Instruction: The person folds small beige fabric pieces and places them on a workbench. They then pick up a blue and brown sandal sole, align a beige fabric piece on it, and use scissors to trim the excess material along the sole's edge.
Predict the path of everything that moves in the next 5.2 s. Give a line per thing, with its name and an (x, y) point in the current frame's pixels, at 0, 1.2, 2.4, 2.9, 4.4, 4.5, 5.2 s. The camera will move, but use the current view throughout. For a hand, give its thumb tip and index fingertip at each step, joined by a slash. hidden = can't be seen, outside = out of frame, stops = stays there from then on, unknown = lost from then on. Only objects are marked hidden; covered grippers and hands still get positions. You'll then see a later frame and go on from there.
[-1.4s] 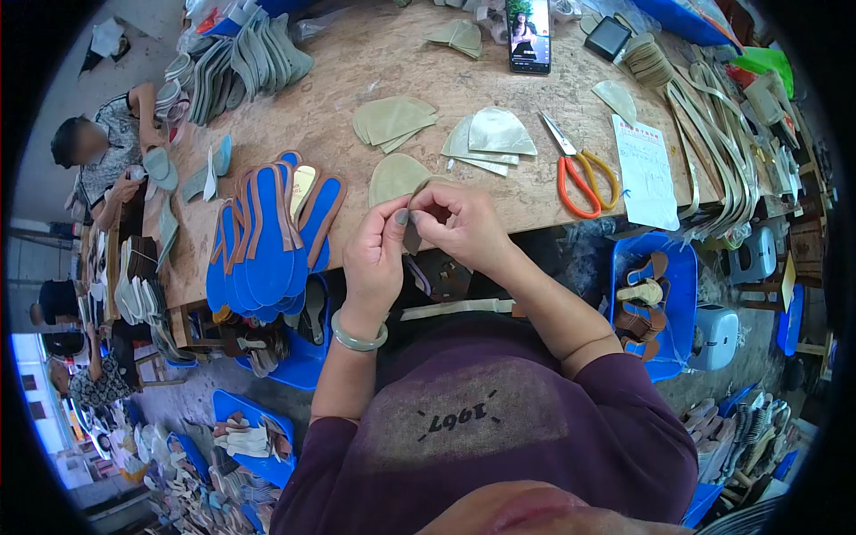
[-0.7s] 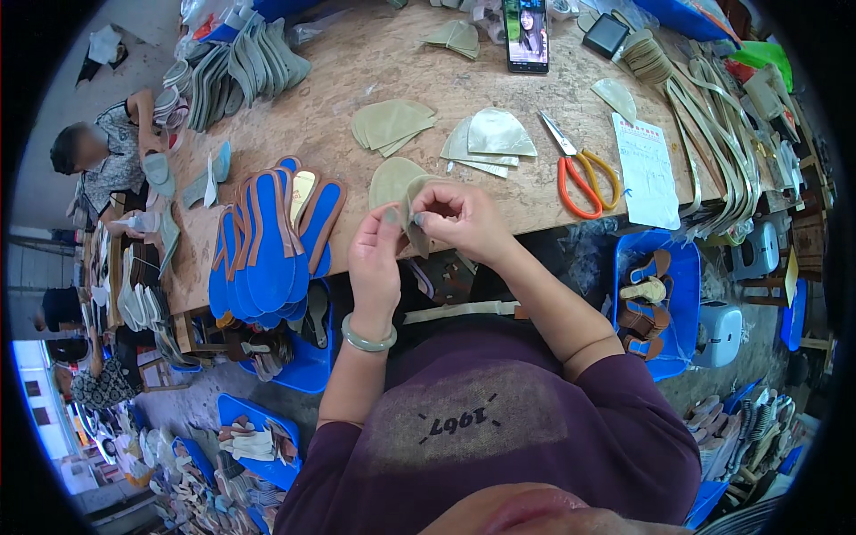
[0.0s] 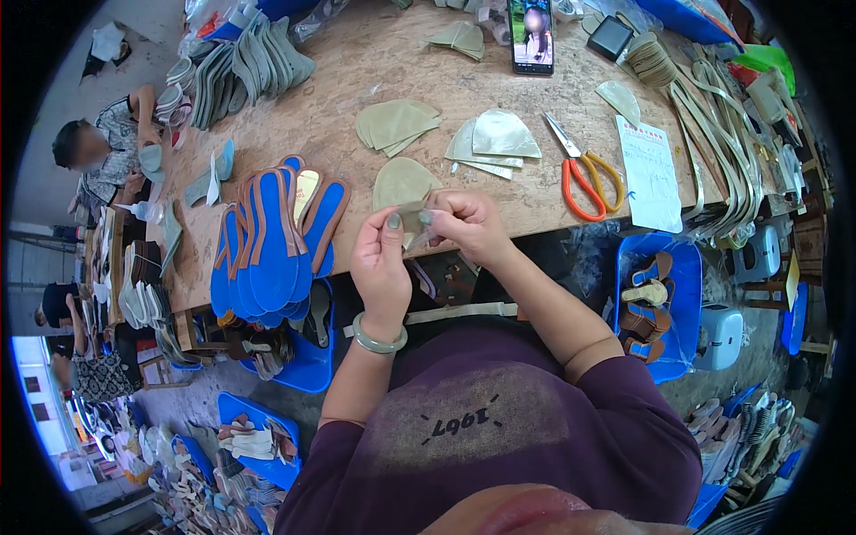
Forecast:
beige half-round fabric piece: (413, 222) (352, 181) (400, 189) stops
beige half-round fabric piece: (504, 135) (504, 135) (464, 167) (461, 186) (449, 205) (453, 212) (460, 256)
clear plastic film: (425, 238) (578, 246) hidden hidden hidden hidden hidden
clear plastic film: hidden hidden hidden hidden (462, 200) (463, 217) (519, 272)
left hand: (392, 220)/(397, 210) (336, 161)/(347, 159) (446, 202)/(448, 166) (452, 210)/(454, 168) (431, 194)/(451, 189) (442, 201)/(451, 189) (426, 235)/(434, 224)
right hand: (426, 219)/(442, 234) (589, 265)/(598, 269) (461, 190)/(454, 182) (466, 189)/(459, 186) (472, 219)/(465, 217) (467, 219)/(464, 219) (541, 284)/(562, 295)

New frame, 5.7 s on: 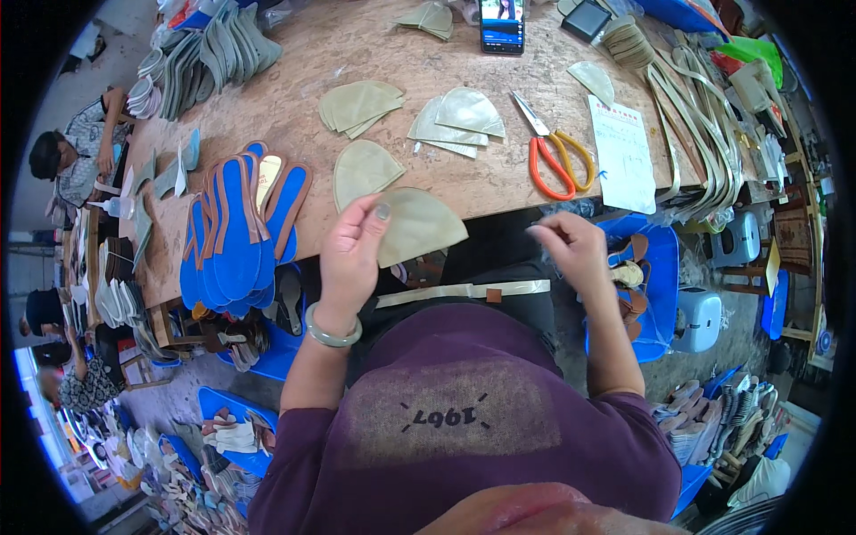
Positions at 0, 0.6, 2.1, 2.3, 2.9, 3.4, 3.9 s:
beige half-round fabric piece: (417, 225) (412, 243) (406, 199) (426, 186) (437, 202) (431, 210) (420, 217)
left hand: (382, 210)/(393, 198) (380, 218)/(417, 209) (400, 232)/(392, 198) (413, 230)/(414, 198) (422, 226)/(424, 206) (411, 208)/(423, 198) (403, 214)/(413, 200)
right hand: (533, 237)/(545, 232) (438, 235)/(427, 217) (407, 212)/(403, 204) (427, 209)/(419, 205) (433, 219)/(429, 215) (433, 228)/(432, 226) (429, 236)/(433, 232)

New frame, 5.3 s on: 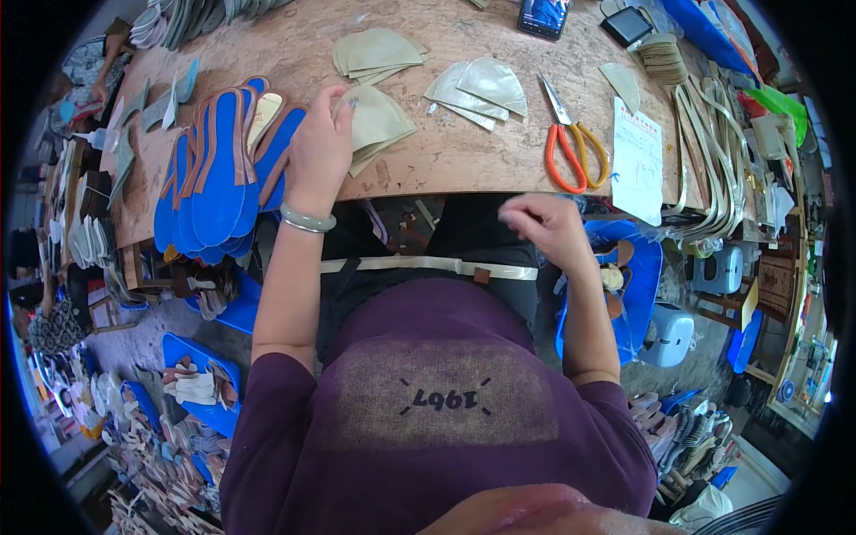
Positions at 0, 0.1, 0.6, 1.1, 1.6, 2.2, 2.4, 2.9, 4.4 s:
beige half-round fabric piece: (492, 86) (492, 86) (479, 86) (481, 147) (481, 145) (473, 179) (465, 178) (475, 149) (473, 179)
left hand: (343, 106)/(334, 91) (339, 105)/(326, 85) (422, 127)/(432, 114) (455, 173)/(469, 144) (456, 183)/(475, 151) (462, 185)/(473, 162) (456, 182)/(464, 161) (454, 187)/(468, 162) (461, 187)/(468, 165)
right hand: (513, 208)/(511, 203) (506, 160)/(509, 148) (490, 98)/(496, 90) (473, 158)/(469, 156) (482, 168)/(470, 161) (480, 175)/(471, 173) (476, 173)/(467, 167) (482, 171)/(471, 167) (467, 193)/(472, 196)

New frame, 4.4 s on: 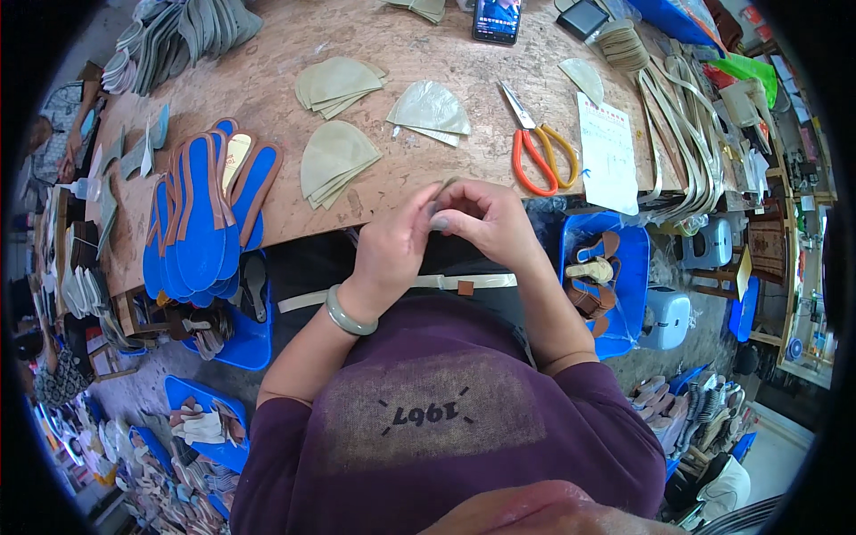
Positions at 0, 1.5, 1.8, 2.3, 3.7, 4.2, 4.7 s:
beige half-round fabric piece: (440, 198) (409, 217) (297, 161) (419, 232) (358, 249) (407, 210) (425, 193)
clear plastic film: hidden (431, 227) (475, 254) hidden hidden hidden hidden
left hand: (429, 208)/(434, 185) (396, 194)/(418, 190) (258, 156)/(271, 142) (400, 198)/(428, 198) (366, 220)/(394, 215) (383, 217)/(386, 189) (412, 222)/(420, 183)
right hand: (437, 213)/(443, 215) (424, 233)/(440, 259) (496, 255)/(506, 277) (447, 233)/(441, 215) (364, 232)/(358, 217) (434, 194)/(447, 168) (431, 205)/(421, 198)

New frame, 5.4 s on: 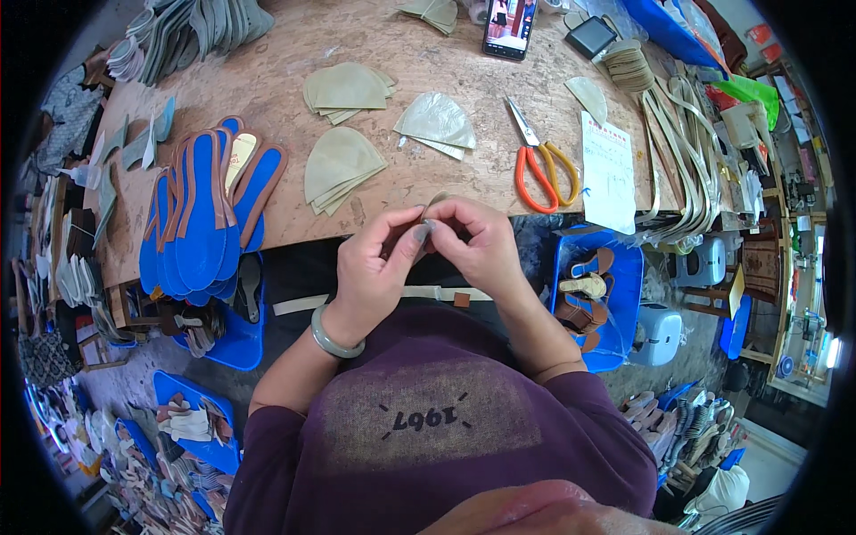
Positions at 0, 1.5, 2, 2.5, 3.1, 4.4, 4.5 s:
beige half-round fabric piece: (428, 221) (424, 224) (421, 221) (411, 239) (375, 218) (331, 163) (331, 163)
beige half-round fabric piece: (436, 119) (436, 119) (436, 119) (436, 119) (436, 119) (415, 156) (415, 169)
left hand: (420, 232)/(420, 212) (412, 229)/(413, 212) (396, 211)/(404, 202) (410, 225)/(415, 204) (335, 194)/(348, 180) (398, 165)/(387, 129) (400, 167)/(393, 133)
right hand: (430, 224)/(426, 222) (428, 224)/(421, 221) (424, 232)/(423, 230) (407, 232)/(416, 226) (442, 247)/(456, 258) (449, 148)/(444, 138) (450, 153)/(443, 144)

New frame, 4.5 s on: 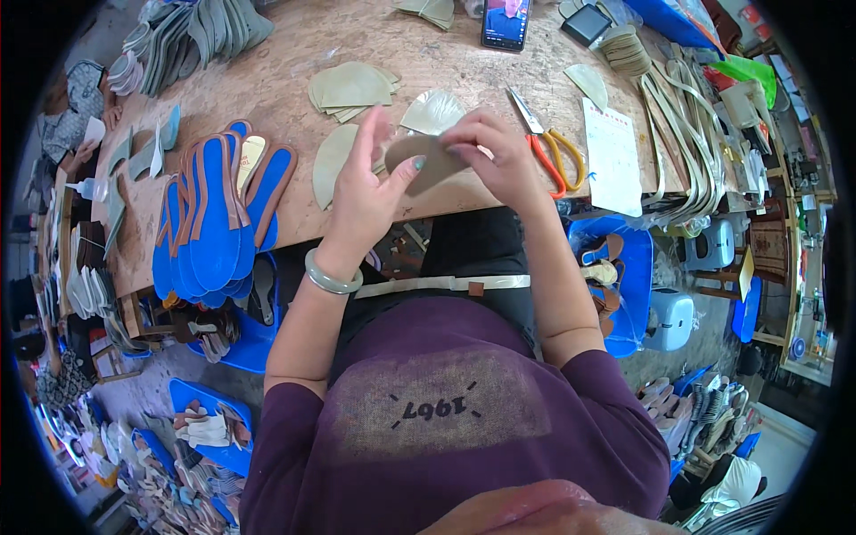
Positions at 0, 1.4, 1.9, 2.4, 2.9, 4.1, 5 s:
beige half-round fabric piece: (424, 160) (447, 181) (398, 171) (459, 219) (446, 177) (451, 199) (451, 202)
clear plastic film: hidden (459, 181) (502, 238) hidden hidden hidden hidden
left hand: (409, 159)/(400, 127) (412, 173)/(434, 170) (352, 163)/(359, 148) (433, 194)/(438, 168) (427, 213)/(435, 176) (436, 219)/(443, 191) (440, 219)/(444, 195)
right hand: (456, 143)/(450, 135) (470, 197)/(466, 188) (515, 228)/(520, 246) (475, 212)/(481, 194) (444, 196)/(436, 194) (453, 209)/(445, 205) (454, 211)/(451, 208)

